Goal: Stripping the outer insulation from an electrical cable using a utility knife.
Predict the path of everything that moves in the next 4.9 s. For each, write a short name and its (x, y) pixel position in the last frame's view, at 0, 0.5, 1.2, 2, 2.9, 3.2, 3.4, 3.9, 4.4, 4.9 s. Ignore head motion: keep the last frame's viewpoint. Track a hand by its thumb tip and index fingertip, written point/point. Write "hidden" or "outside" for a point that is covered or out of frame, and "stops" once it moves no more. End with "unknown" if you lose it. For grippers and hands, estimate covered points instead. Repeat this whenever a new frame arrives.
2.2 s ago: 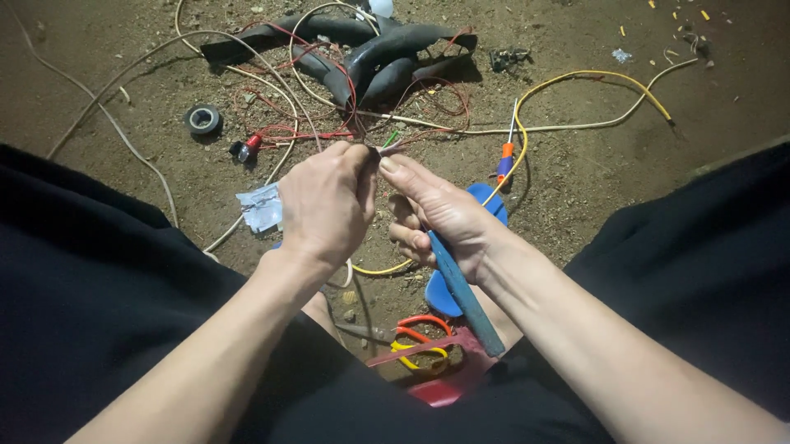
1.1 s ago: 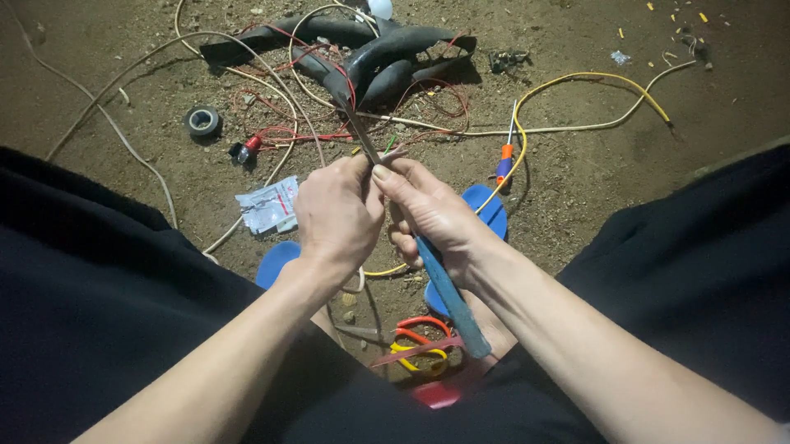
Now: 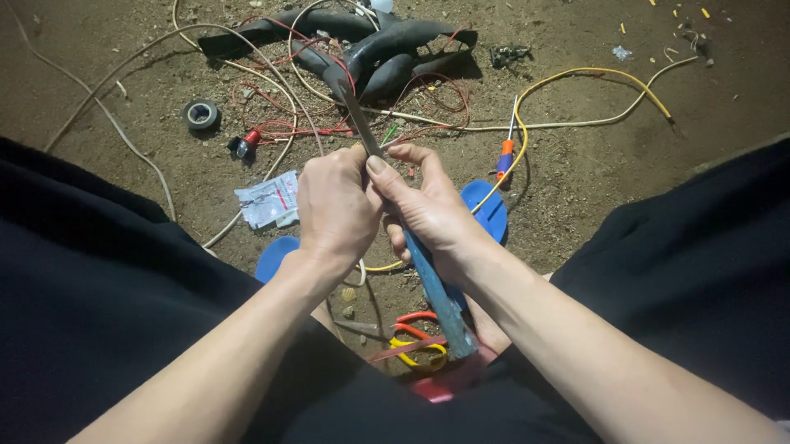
blue-handled knife: (407, 234) (421, 230) (420, 229) (418, 235) (419, 231) (421, 230) (421, 228) (419, 222) (436, 229) (426, 233)
white electrical cable: (362, 264) (350, 248) (360, 264) (344, 229) (363, 247) (367, 257) (367, 258) (359, 257) (364, 224) (370, 229)
left hand: (373, 158)/(375, 187) (368, 164)/(374, 181) (372, 161)/(370, 179) (354, 163)/(363, 179) (360, 163)/(374, 177) (361, 164)/(374, 168) (365, 165)/(371, 171) (372, 150)/(371, 154) (358, 139)/(350, 155) (370, 159)/(349, 168)
right hand: (373, 156)/(393, 154) (381, 159)/(378, 159) (386, 157)/(386, 164) (371, 167)/(366, 159) (378, 160)/(373, 157) (383, 155)/(377, 156) (385, 154)/(380, 158) (382, 146)/(380, 146) (380, 153)/(367, 141) (379, 162)/(373, 160)

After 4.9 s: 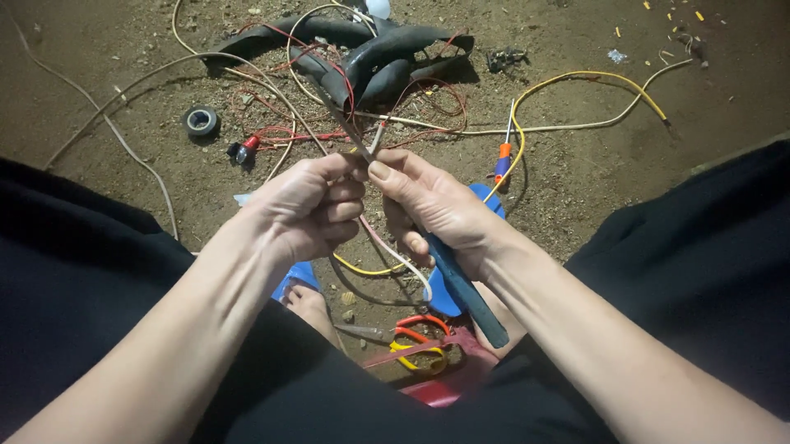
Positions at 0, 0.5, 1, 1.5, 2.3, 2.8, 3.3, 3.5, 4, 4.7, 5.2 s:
blue-handled knife: (426, 234) (421, 240) (403, 238) (395, 209) (420, 234) (426, 234) (424, 236) (426, 236) (419, 242) (413, 242) (402, 237)
white electrical cable: (370, 231) (372, 236) (370, 238) (358, 230) (358, 226) (357, 222) (355, 220) (356, 222) (358, 228) (367, 246) (374, 257)
left hand: (371, 161)/(350, 170) (371, 177)/(360, 179) (359, 189)/(354, 188) (367, 163)/(358, 178) (361, 157)/(379, 162) (358, 159)/(373, 167) (356, 157)/(373, 151) (353, 159)/(373, 155) (366, 171)/(380, 171) (360, 172)/(376, 165) (368, 168)/(385, 176)
right hand: (380, 164)/(373, 163) (377, 173)/(375, 172) (368, 193)/(401, 163) (372, 179)/(379, 141) (379, 163)/(383, 139) (383, 159)/(384, 136) (377, 164)/(384, 135) (377, 163)/(384, 138) (381, 174)/(378, 151) stops

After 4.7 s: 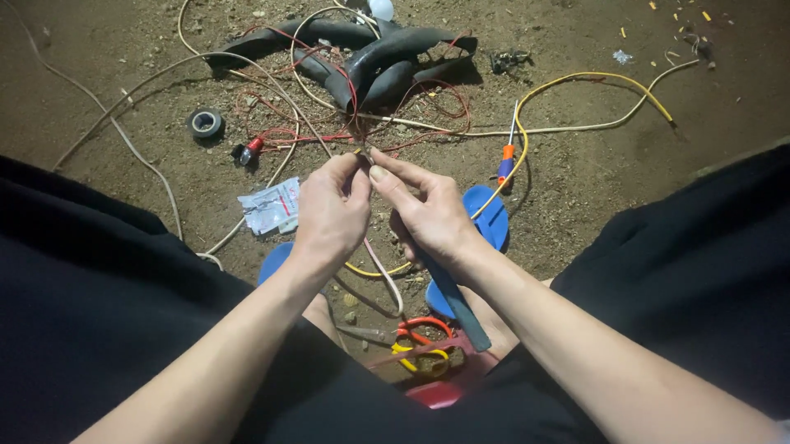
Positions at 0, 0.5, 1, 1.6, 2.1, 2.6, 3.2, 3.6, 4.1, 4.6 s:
blue-handled knife: (415, 245) (404, 240) (401, 237) (423, 242) (421, 245) (408, 246) (458, 221) (444, 205) (458, 205) (438, 210)
white electrical cable: (369, 249) (376, 260) (376, 264) (360, 228) stops
left hand: (362, 176)/(378, 169) (370, 172)/(386, 180) (372, 166)/(379, 192) (355, 167)/(368, 174) (362, 165)/(350, 177) (359, 182)/(378, 190) (360, 162)/(385, 170) (362, 161)/(385, 168) (352, 149)/(370, 144) (362, 155)/(380, 154)
right hand: (380, 174)/(375, 154) (377, 176)/(380, 150) (374, 173)/(380, 155) (378, 174)/(375, 147) (385, 175)/(375, 152) (373, 186)/(375, 158) (447, 156)/(453, 149) (430, 120)/(423, 171) (447, 114)/(447, 168) (420, 127)/(425, 182)

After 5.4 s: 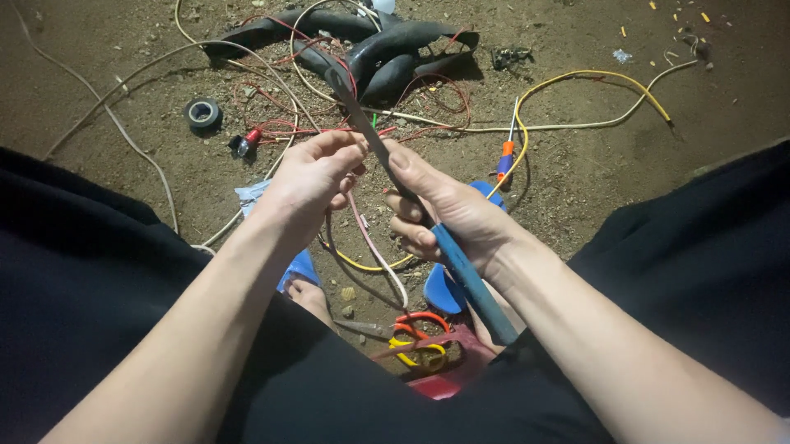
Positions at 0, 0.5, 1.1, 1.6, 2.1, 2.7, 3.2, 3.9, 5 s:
blue-handled knife: (427, 216) (433, 213) (416, 240) (411, 242) (412, 240) (411, 240) (404, 238) (498, 192) (413, 244)
left hand: (363, 148)/(368, 140) (365, 155)/(373, 153) (353, 172)/(369, 167) (354, 172)/(368, 177) (364, 173)/(370, 183) (363, 176)/(370, 183) (366, 174)/(371, 181) (359, 175)/(367, 167) (358, 166)/(367, 175)
right hand: (393, 148)/(363, 142) (404, 134)/(399, 185) (376, 182)/(390, 154) (378, 190)/(375, 158) (379, 184)/(373, 158) (371, 196)/(366, 170) (365, 188)/(376, 161) (499, 130)/(503, 135) (372, 194)/(378, 152)

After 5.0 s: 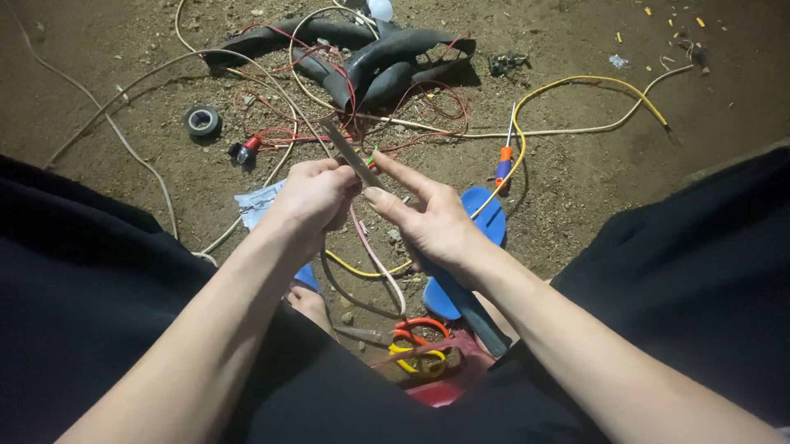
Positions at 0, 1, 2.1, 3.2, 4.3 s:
left hand: (358, 169)/(367, 177) (362, 177)/(372, 186) (361, 173)/(371, 184) (363, 181)/(373, 196) (373, 179)/(391, 183)
right hand: (372, 197)/(378, 155) (371, 192)/(372, 159) (372, 196)/(377, 155) (372, 187)/(376, 159) (387, 170)/(387, 167)

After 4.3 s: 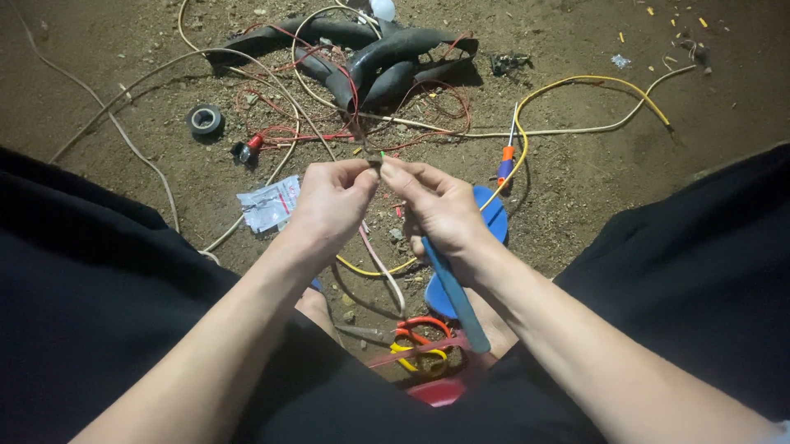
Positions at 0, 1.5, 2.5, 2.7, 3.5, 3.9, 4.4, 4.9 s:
blue-handled knife: (426, 241) (411, 243) stops
left hand: (374, 180)/(392, 184) (369, 172)/(373, 172) (362, 170)/(364, 174) (362, 172)/(359, 180) (362, 173)/(360, 173) (366, 179)/(363, 181) (369, 181)/(367, 186) (370, 181)/(365, 189)
right hand: (387, 170)/(387, 167) (371, 194)/(389, 150) (367, 194)/(382, 156) (371, 193)/(379, 159) (374, 187)/(379, 158) (375, 191)/(379, 164) stops

